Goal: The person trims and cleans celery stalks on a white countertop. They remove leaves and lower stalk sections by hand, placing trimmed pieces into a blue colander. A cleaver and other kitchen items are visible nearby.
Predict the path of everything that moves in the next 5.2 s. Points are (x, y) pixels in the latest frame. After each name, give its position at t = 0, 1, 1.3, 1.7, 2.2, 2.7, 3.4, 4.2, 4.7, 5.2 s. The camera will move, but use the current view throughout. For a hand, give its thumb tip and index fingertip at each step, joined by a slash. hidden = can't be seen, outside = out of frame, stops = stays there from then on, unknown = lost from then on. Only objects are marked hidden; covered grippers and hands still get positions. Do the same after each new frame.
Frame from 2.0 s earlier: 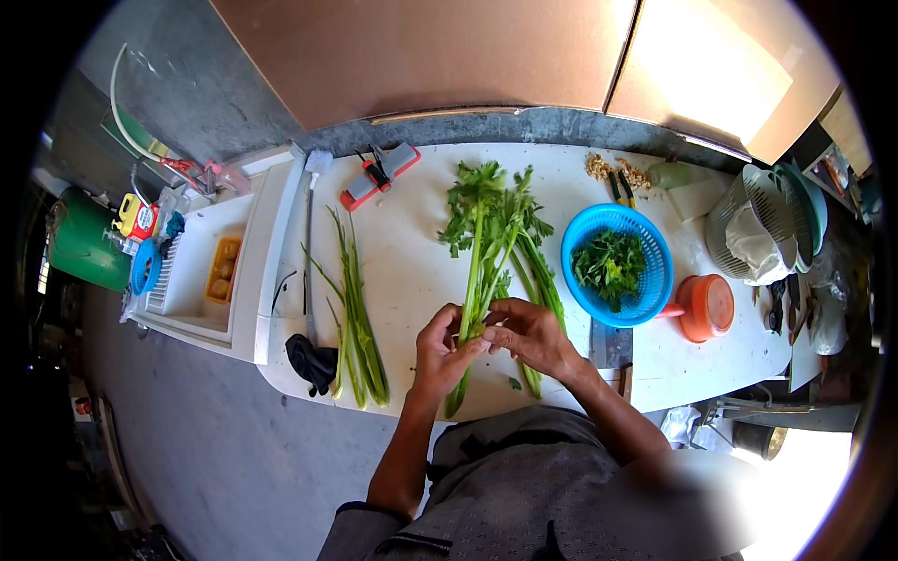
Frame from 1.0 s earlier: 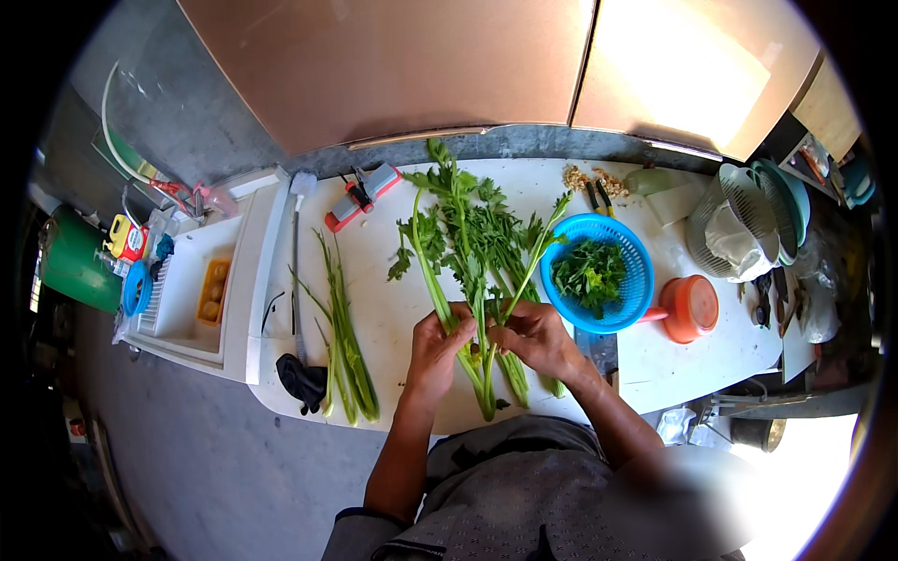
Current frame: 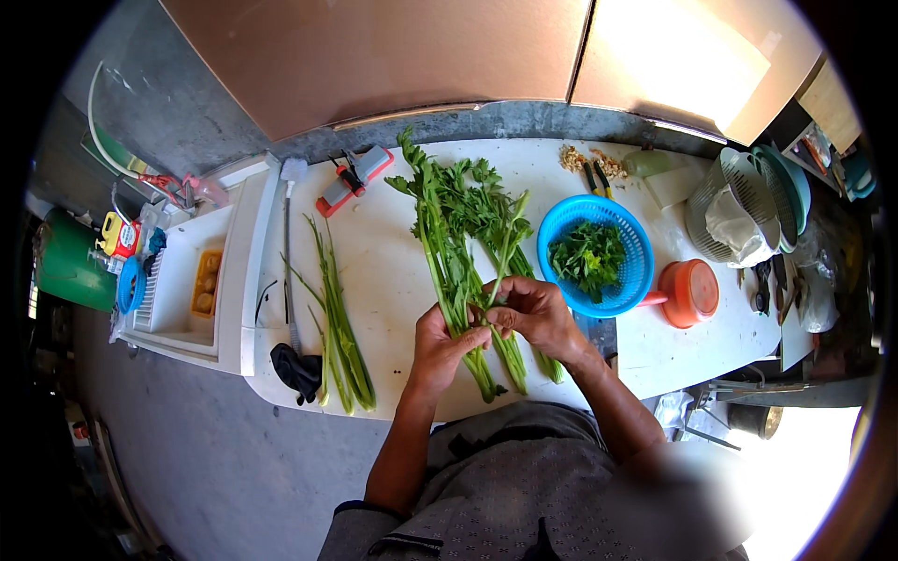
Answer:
leafy celery bunch: (452, 278) (457, 275) (455, 273) (476, 271) (470, 275) (477, 260) (470, 258) (493, 250) (490, 260) (486, 252)
left hand: (486, 326)/(477, 319) (485, 319)/(473, 316) (484, 324)/(471, 321) (498, 343)/(487, 340) (497, 327)/(493, 328) (508, 310)/(503, 315) (504, 312)/(497, 320) (521, 289)/(527, 282) (503, 274)/(505, 271) (498, 266)/(499, 262)
right hand: (491, 313)/(482, 290) (498, 330)/(496, 327) (556, 274)/(554, 272) (539, 278)/(535, 241) (523, 293)/(521, 286) (525, 316)/(521, 309) (549, 292)/(547, 286) (513, 259)/(532, 258) (519, 256)/(509, 265) (520, 271)/(521, 260)

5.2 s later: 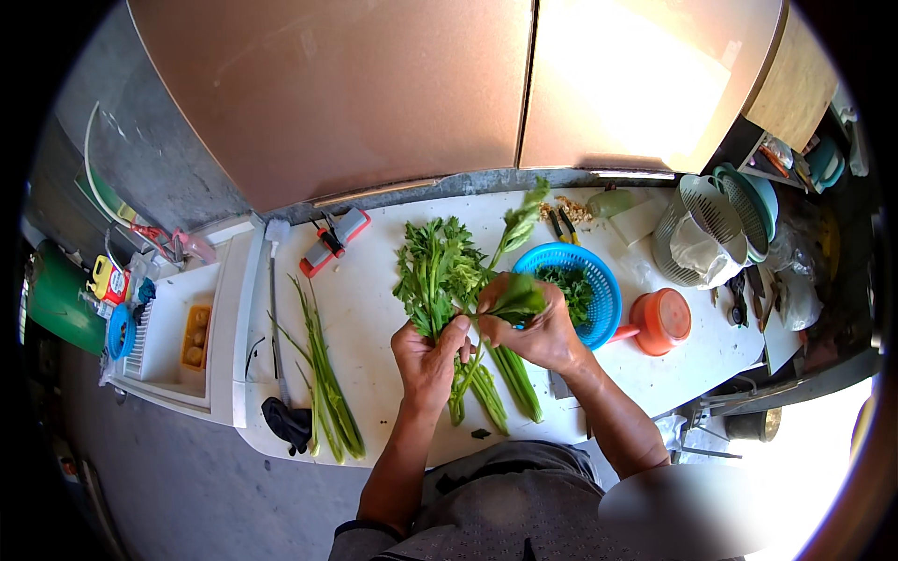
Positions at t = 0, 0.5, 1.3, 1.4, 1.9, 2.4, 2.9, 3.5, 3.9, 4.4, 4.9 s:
left hand: (464, 320)/(465, 316) (476, 317)/(472, 317) (476, 341)/(473, 343) (473, 343)/(469, 344) (502, 323)/(496, 312) (484, 291)/(474, 288) (471, 302)/(462, 303) (459, 300)/(455, 297) (425, 272)/(440, 261) (465, 326)/(455, 283) (457, 323)/(453, 306)
right hand: (483, 323)/(483, 313) (497, 311)/(492, 303) (527, 280)/(516, 251) (525, 281)/(512, 250) (513, 287)/(508, 263) (503, 292)/(504, 290) (585, 244)/(587, 217) (587, 236)/(583, 233) (500, 351)/(500, 327) (459, 348)/(456, 334) (464, 348)/(458, 343)

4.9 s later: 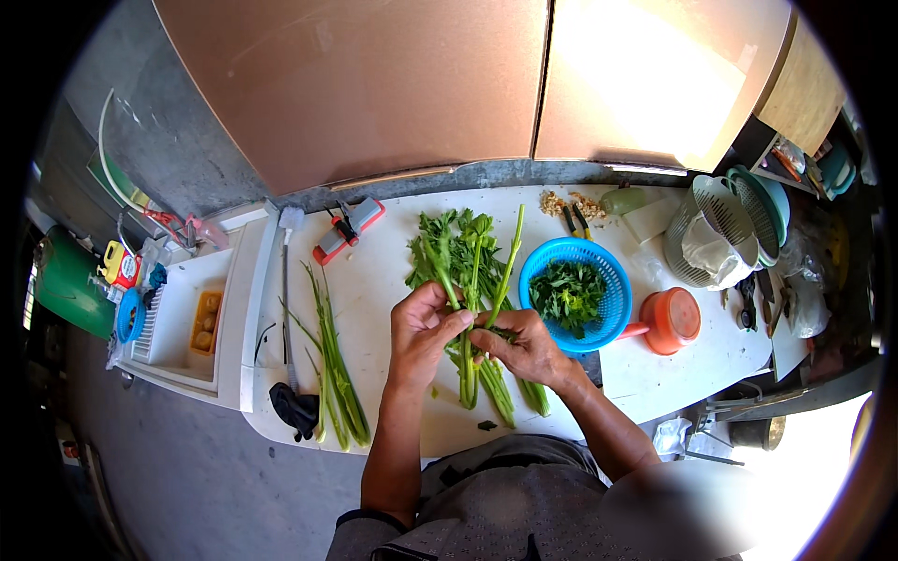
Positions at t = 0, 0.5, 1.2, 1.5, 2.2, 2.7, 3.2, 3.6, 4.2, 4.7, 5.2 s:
leafy celery bunch: (467, 302) (466, 312) (469, 320) (466, 321) (468, 325) (465, 329) (464, 328) (448, 324) (469, 300) stops
left hand: (470, 311)/(466, 293) (455, 306)/(455, 300) (461, 305)/(463, 304) (448, 301)/(455, 298) (469, 311)/(467, 298) (465, 315)/(466, 306) (468, 326)/(465, 319) (450, 325)/(451, 318) (484, 291)/(481, 278) (471, 279)/(476, 283) (481, 286)/(481, 293)
right hand: (475, 336)/(469, 332) (524, 286)/(548, 250) (484, 326)/(486, 311) (485, 321)/(482, 302) (484, 314)/(493, 307) (480, 315)/(473, 303) (487, 324)/(486, 315) (589, 264)/(593, 244) (508, 297)/(507, 277) (505, 288)/(512, 263) (496, 295)/(498, 270)

